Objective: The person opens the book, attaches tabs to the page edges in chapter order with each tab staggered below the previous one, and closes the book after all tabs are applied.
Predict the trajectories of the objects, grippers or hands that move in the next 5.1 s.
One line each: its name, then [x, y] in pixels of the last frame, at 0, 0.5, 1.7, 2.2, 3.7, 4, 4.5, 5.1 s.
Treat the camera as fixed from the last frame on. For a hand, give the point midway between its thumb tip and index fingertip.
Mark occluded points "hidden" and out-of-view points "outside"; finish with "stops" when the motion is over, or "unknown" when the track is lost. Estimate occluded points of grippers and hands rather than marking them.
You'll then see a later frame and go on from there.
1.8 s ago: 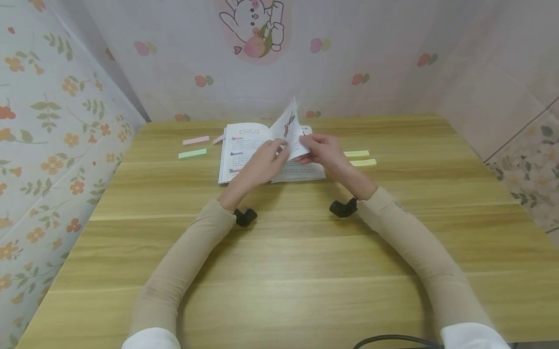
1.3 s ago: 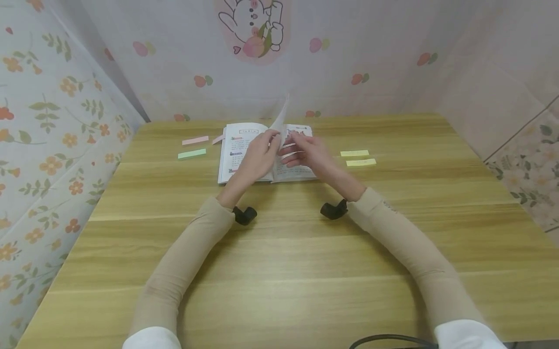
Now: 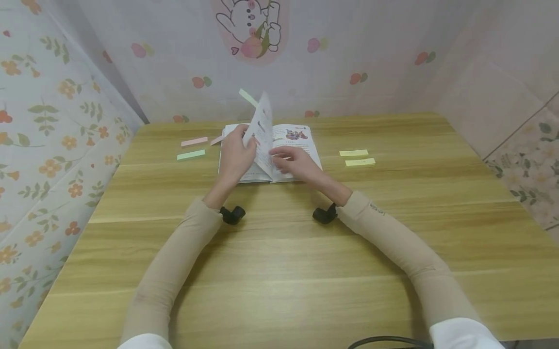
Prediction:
left hand: [255, 133] [242, 132] [271, 150] [269, 156] unknown
right hand: [273, 156] [266, 163] [268, 177] [267, 175] [267, 140] [267, 139] [267, 144] [271, 152]

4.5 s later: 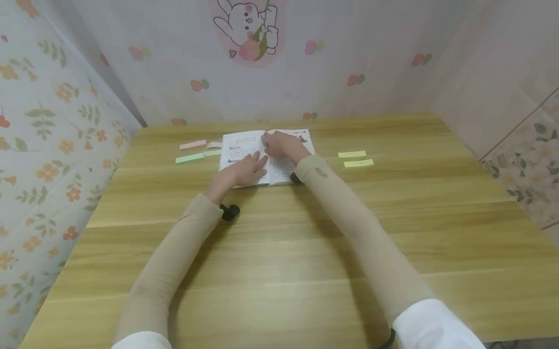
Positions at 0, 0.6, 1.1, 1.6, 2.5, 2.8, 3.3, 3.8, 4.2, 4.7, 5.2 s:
right hand: [266, 146] [269, 154] [270, 158] [268, 163] [265, 167] [272, 175] [269, 178] [270, 181] [269, 180] [270, 159] [291, 145]

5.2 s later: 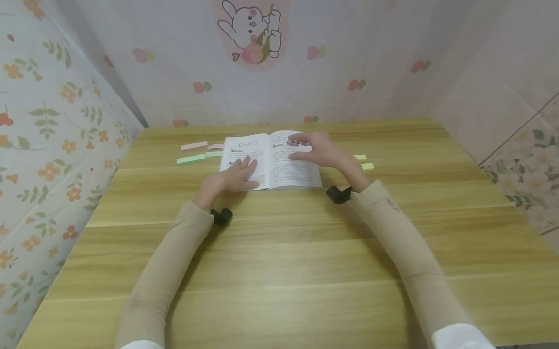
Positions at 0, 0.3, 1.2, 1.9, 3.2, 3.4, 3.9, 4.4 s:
yellow sticky tab pad: [359, 157] [359, 157] [359, 157] [359, 157] [351, 158] [351, 158] [352, 155] [351, 146]
right hand: [293, 148] [303, 144] [343, 124] [357, 136] [361, 159] [362, 158] [362, 157] [362, 148]

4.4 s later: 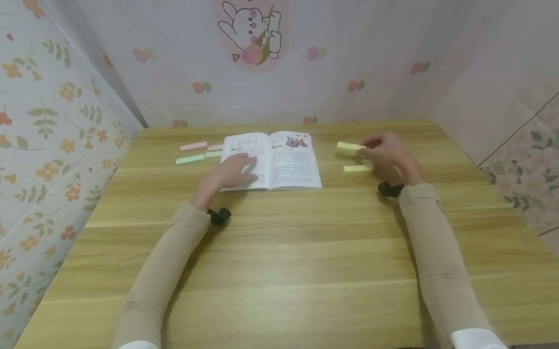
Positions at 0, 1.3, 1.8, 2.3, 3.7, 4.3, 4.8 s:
yellow sticky tab pad: [351, 147] [327, 134] [313, 137] [300, 147] [293, 150] stops
left hand: [258, 167] [273, 142] [281, 141] [291, 146] [292, 152] stops
right hand: [362, 149] [342, 136] [330, 140] [314, 148] [307, 150] stops

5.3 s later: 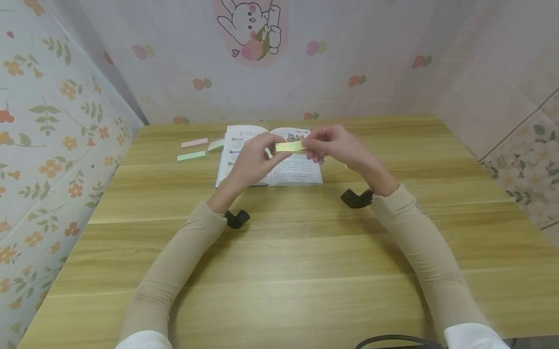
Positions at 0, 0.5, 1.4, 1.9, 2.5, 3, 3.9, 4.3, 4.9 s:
yellow sticky tab pad: [291, 147] [293, 150] [292, 152] [291, 152] [283, 142] [268, 134] [231, 129] [221, 132] [206, 141]
single yellow sticky tab: hidden [292, 145] [291, 144] [290, 143] [302, 121] stops
left hand: [291, 150] [292, 152] [292, 153] [291, 153] [281, 144] [266, 133] [228, 127] [218, 130] [201, 139]
right hand: [306, 147] [308, 143] [306, 141] [306, 139] [320, 125] stops

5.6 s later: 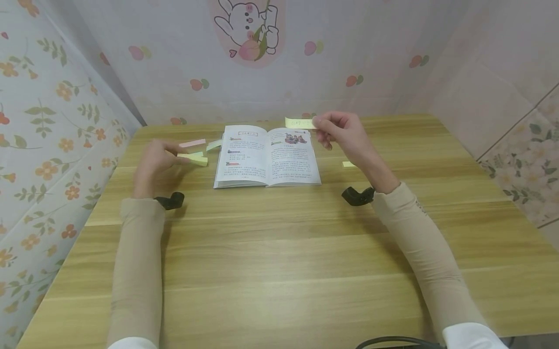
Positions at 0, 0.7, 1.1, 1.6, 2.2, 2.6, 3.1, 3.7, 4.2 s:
single yellow sticky tab: [300, 123] [300, 123] [301, 122] [307, 117] [315, 116] [320, 115] [320, 124] [319, 136] [320, 145]
left hand: [190, 158] [185, 169] [183, 171] [183, 171] [196, 135] [214, 124] [247, 126] [275, 135] [294, 144]
right hand: [318, 127] [318, 127] [319, 126] [324, 122] [331, 118] [335, 118] [334, 125] [332, 137] [334, 144]

